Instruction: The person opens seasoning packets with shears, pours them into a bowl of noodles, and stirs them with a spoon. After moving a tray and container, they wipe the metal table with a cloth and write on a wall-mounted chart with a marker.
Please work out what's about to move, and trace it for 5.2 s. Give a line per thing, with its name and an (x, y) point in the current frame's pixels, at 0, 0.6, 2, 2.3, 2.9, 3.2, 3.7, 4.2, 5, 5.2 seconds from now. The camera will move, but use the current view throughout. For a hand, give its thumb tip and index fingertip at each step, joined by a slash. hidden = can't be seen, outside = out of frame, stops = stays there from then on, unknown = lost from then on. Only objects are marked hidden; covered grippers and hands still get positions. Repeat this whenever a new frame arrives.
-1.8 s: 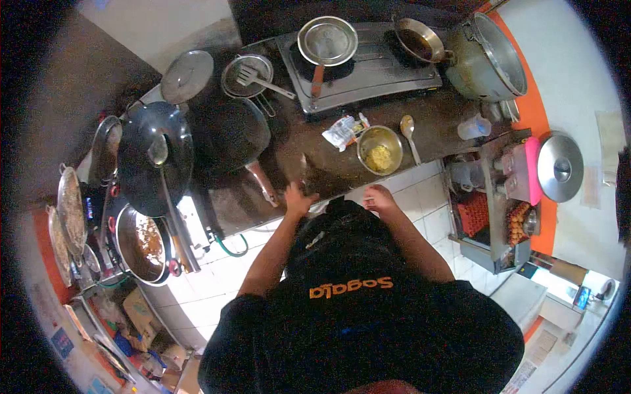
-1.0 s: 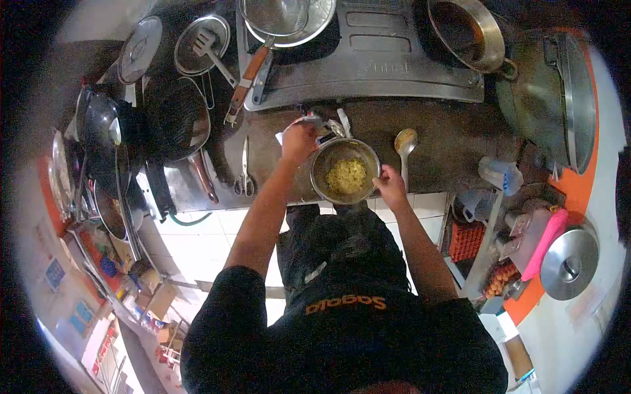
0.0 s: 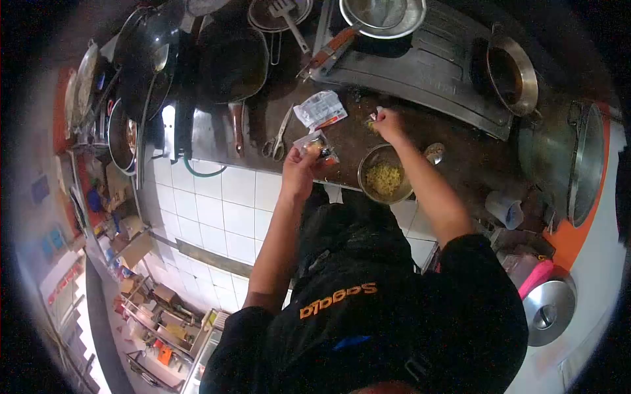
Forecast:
metal kitchen shears: (279, 138) (279, 138) (279, 138) (279, 138) (279, 152) (310, 188) (394, 214) (442, 237) (418, 238) (405, 221)
silver and yellow seasoning sachet: (374, 122) (291, 203) (214, 227) (187, 209) (181, 204) (248, 245) (329, 263) (406, 237) (415, 217) (390, 195)
clear sachet of red and dark sauce: (317, 149) (292, 158) hidden (293, 136) (298, 138) stops
left hand: (316, 149)/(314, 141) (275, 173)/(283, 161) (217, 218)/(212, 213) (185, 198)/(183, 200) (177, 200)/(178, 199) (244, 218)/(243, 214) (338, 247)/(353, 226) (400, 222)/(402, 216) (411, 214)/(416, 202) (395, 196)/(396, 185)
right hand: (374, 125)/(379, 121) (328, 179)/(329, 171) (261, 208)/(265, 197) (279, 157)/(283, 153) (265, 164)/(277, 160) (295, 213)/(303, 196) (353, 241)/(379, 222) (415, 257)/(440, 237) (405, 261)/(416, 243) (397, 248)/(404, 231)

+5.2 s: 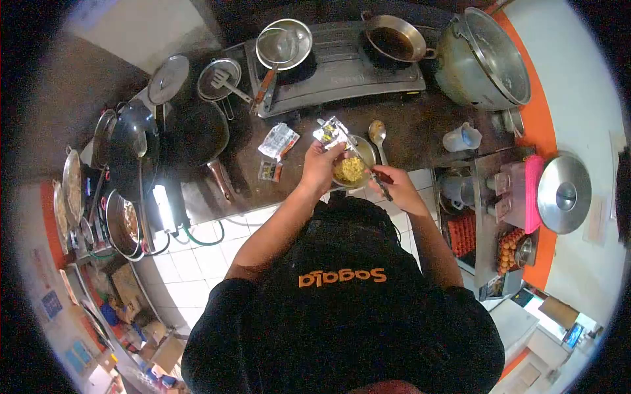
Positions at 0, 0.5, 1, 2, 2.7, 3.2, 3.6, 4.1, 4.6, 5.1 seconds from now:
metal kitchen shears: (367, 165) (325, 156) (311, 166) (302, 170) stops
silver and yellow seasoning sachet: (331, 133) (308, 141) (298, 161) (353, 164) (351, 164) (352, 163) (352, 161) (353, 162) (351, 160) (310, 141)
left hand: (343, 144)/(339, 138) (314, 148)/(315, 146) (302, 168)/(303, 166) (345, 165)/(348, 160) (344, 161)/(347, 154) (347, 160)/(347, 155) (346, 162)/(347, 160) (345, 162)/(346, 161) (343, 161)/(343, 159) (305, 148)/(292, 146)
right hand: (371, 184)/(369, 172) (324, 165)/(325, 163) (308, 171)/(310, 174) (359, 164)/(358, 158) (360, 164)/(360, 160) (362, 164)/(362, 159) (361, 159)/(360, 157) (363, 161)/(361, 157) (361, 160)/(360, 156) (365, 162)/(369, 152)

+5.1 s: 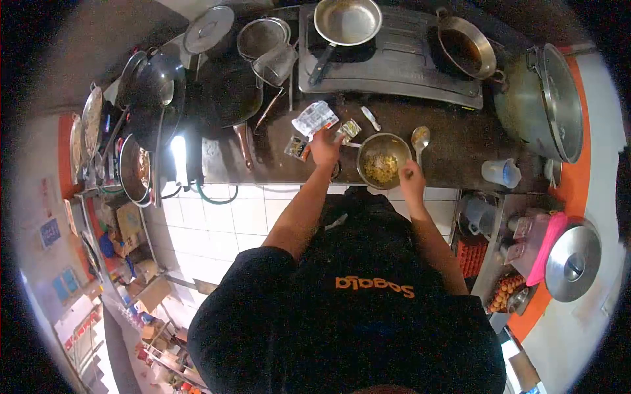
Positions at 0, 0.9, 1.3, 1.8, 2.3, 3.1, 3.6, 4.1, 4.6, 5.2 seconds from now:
clear sachet of red and dark sauce: (298, 149) (291, 164) (266, 176) (244, 166) (268, 179) (262, 202) (274, 196) (259, 197) (239, 188) (227, 176)
left hand: (342, 136)/(328, 130) (271, 171)/(274, 170) (242, 183)/(253, 183) (237, 182)/(244, 184) (254, 184)/(256, 186) (238, 202)/(239, 202) (243, 200)/(243, 195) (226, 200)/(228, 197) (228, 199)/(227, 187) (212, 198)/(211, 186)
right hand: (400, 169)/(408, 160) (289, 172)/(287, 157) (259, 186)/(262, 183) (307, 195)/(307, 185) (275, 193)/(277, 178) (252, 203)/(255, 200) (264, 189)/(266, 182) (240, 192)/(245, 187) (306, 179)/(309, 174) (323, 179)/(333, 166)

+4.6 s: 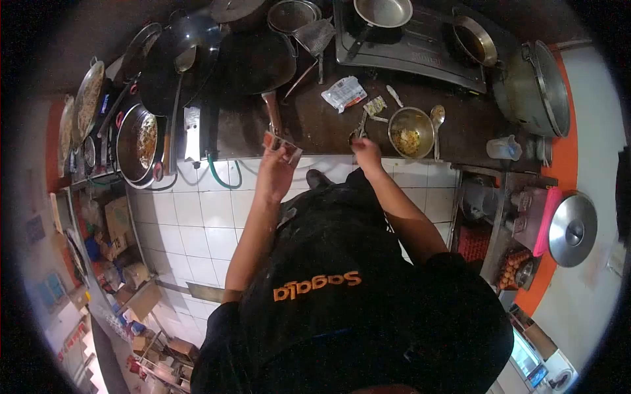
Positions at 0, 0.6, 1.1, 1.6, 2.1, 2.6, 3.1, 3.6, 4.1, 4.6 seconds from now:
metal kitchen shears: (361, 130) (362, 143) (371, 132) (353, 127) (358, 124) (367, 122) (383, 126) (379, 125) (377, 142) (367, 128)
clear sachet of red and dark sauce: (282, 148) (281, 130) (291, 110) (292, 102) (297, 99) (318, 99) (344, 104) (359, 112) (356, 121) (397, 126)
left hand: (285, 148)/(281, 137) (284, 134)/(279, 123) (292, 114)/(284, 97) (301, 108)/(290, 88) (310, 106)/(298, 87) (328, 106)/(320, 85) (353, 110)/(349, 89) (363, 116)/(368, 110) (358, 125)/(360, 117) (398, 129)/(398, 124)
right hand: (348, 144)/(349, 141) (354, 151)/(363, 139) (376, 169)/(370, 137) (373, 164)/(372, 124) (378, 158)/(376, 127) (387, 155)/(383, 127) (392, 151)/(391, 129) (384, 143)/(386, 130) (377, 143)/(382, 138) (394, 152)/(392, 145)

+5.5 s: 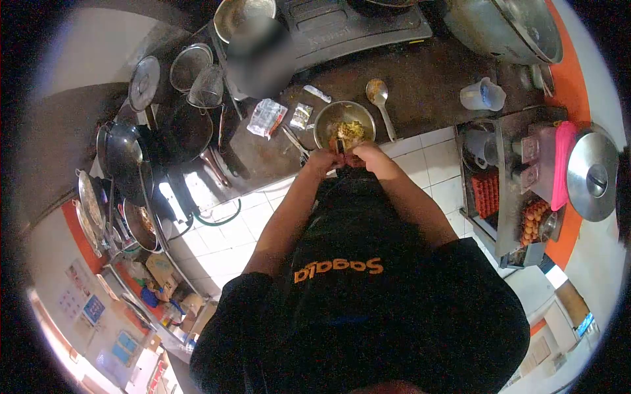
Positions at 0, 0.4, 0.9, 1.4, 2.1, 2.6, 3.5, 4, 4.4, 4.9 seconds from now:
silver and yellow seasoning sachet: (301, 116) (301, 116) (301, 116) (301, 116) (301, 116) (301, 116) (301, 116) (301, 116) (300, 124) (305, 138)
clear sachet of red and dark sauce: (339, 147) (340, 146) (340, 144) (339, 145) (338, 147) (342, 147) (288, 144) (283, 150) hidden hidden
narrow white and yellow sachet: (317, 93) (317, 93) (317, 93) (317, 93) (317, 93) (317, 93) (314, 94) (306, 106) (298, 117) (303, 132)
left hand: (343, 155)/(342, 151) (340, 155)/(340, 153) (344, 156)/(341, 153) (341, 152)/(341, 150) (336, 152)/(336, 150) (342, 154)/(342, 147) (289, 150)/(286, 143) (278, 150)/(276, 150) (262, 123)/(261, 122) (260, 141)/(257, 139)
right hand: (354, 147)/(348, 147) (351, 142)/(348, 144) (350, 143)/(347, 143) (348, 138)/(349, 136) (347, 140)/(344, 139) (349, 139)/(350, 135) (318, 92)/(323, 91) (312, 99)/(312, 98) (303, 107)/(302, 107) (306, 122)/(309, 126)

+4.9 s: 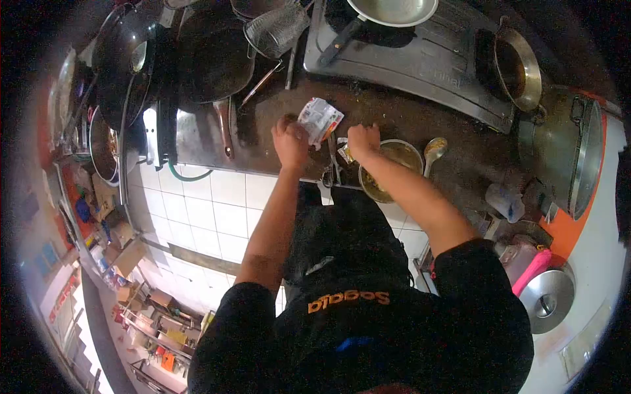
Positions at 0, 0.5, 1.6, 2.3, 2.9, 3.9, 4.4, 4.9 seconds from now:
white and orange packet: (319, 121) (309, 126) (275, 170) (257, 179) (379, 242) (452, 325) hidden hidden
narrow white and yellow sachet: (343, 141) (341, 146) (339, 138) (347, 132) (390, 249) hidden hidden hidden
left hand: (299, 129)/(297, 125) (292, 133)/(288, 134) (261, 184)/(257, 185) (244, 193)/(241, 192) (366, 252)/(364, 251) (394, 295)/(399, 290) (361, 286)/(365, 278) (347, 324)/(346, 317)
right hand: (357, 136)/(356, 142) (354, 143)/(354, 149) (347, 146)/(353, 139) (343, 139)/(353, 139) (380, 258)/(387, 247) (449, 328)/(450, 327) (453, 313)/(454, 310) (402, 319)/(405, 321)

